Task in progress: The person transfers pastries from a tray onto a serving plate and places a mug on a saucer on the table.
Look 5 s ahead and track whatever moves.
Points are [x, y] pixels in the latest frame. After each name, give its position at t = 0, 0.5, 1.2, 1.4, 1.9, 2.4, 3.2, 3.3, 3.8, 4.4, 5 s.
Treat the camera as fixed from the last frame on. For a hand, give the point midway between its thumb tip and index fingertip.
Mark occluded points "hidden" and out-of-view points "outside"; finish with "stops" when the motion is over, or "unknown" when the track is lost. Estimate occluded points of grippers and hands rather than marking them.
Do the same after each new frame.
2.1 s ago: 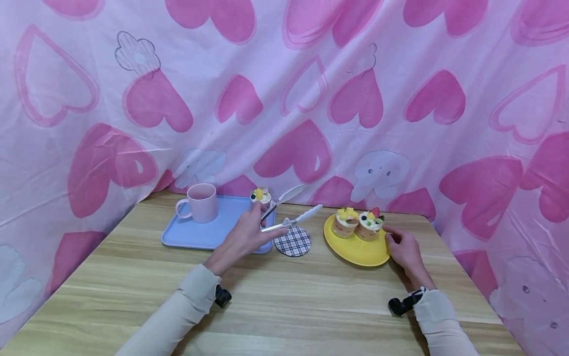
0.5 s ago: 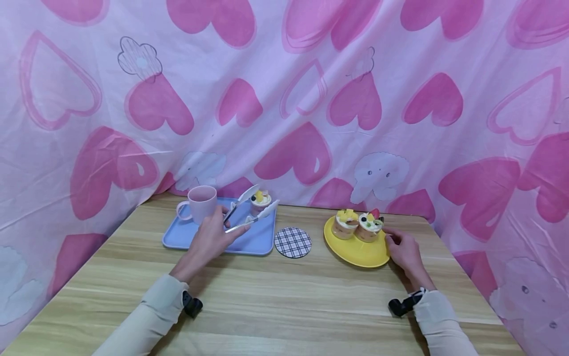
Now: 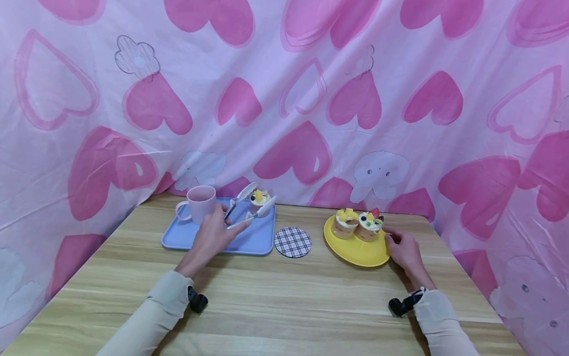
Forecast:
metal tongs with white tips: [242, 216] [244, 213] [243, 214] [244, 215] [242, 215] [243, 216] [246, 217] [247, 218] [257, 220] [273, 229] [283, 238]
cupcake with yellow fruit and blueberry: [260, 202] [260, 202] [260, 202] [260, 202] [260, 203] [260, 203] [265, 204] [267, 204] [280, 208] [297, 218] [308, 226]
left hand: [238, 218] [240, 218] [240, 221] [240, 226] [239, 225] [239, 225] [242, 225] [244, 225] [254, 229] [269, 239] [278, 246]

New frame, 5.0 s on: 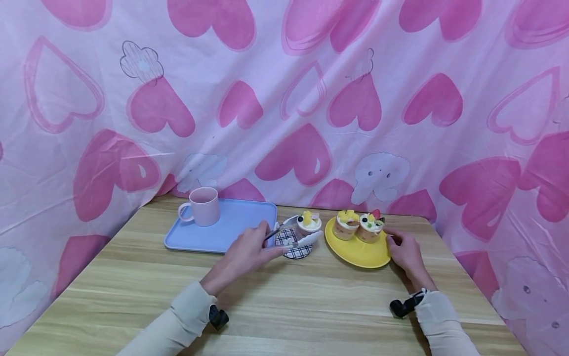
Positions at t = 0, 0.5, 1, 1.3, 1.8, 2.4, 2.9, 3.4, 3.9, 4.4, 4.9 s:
metal tongs with white tips: [284, 238] [292, 244] [295, 244] [302, 242] [311, 245] [321, 249] [328, 250] [320, 252] [312, 248] [300, 236] [279, 228]
cupcake with yellow fruit and blueberry: [309, 227] [318, 232] [321, 232] [328, 234] [338, 238] [350, 242] [356, 243] stops
left hand: [279, 247] [288, 250] [292, 250] [299, 249] [309, 252] [319, 258] [325, 260] [317, 260] [310, 254] [297, 240] [277, 236]

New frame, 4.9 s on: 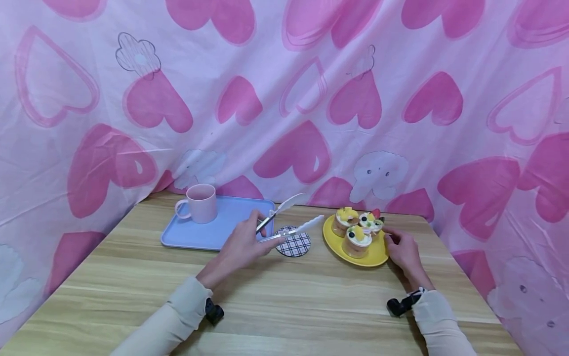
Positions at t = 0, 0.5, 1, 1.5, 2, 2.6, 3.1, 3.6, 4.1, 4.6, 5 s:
metal tongs with white tips: [278, 226] [264, 231] [246, 238] [237, 241] [233, 245] [228, 252] stops
left hand: [276, 234] [261, 237] [242, 244] [233, 248] [230, 254] [225, 261] [223, 259] [218, 229] [210, 212] [184, 187] [179, 189]
right hand: [388, 234] [388, 234] [388, 234] [388, 234] [388, 234] [388, 234] [388, 233] [391, 223] [382, 200] [335, 207] [310, 224]

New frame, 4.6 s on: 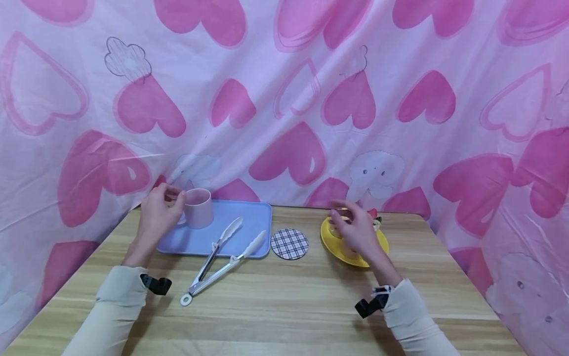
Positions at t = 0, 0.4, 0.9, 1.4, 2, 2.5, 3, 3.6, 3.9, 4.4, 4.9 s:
pink mug: [198, 209] [198, 209] [198, 209] [198, 208] [199, 208] [207, 206] [218, 201] [235, 199] [245, 202] [266, 212] [278, 217]
left hand: [178, 193] [174, 194] [176, 202] [179, 206] [181, 208] [188, 205] [200, 200] [218, 199] [228, 202] [248, 210] [262, 215]
right hand: [331, 208] [307, 226] [299, 242] [302, 246] stops

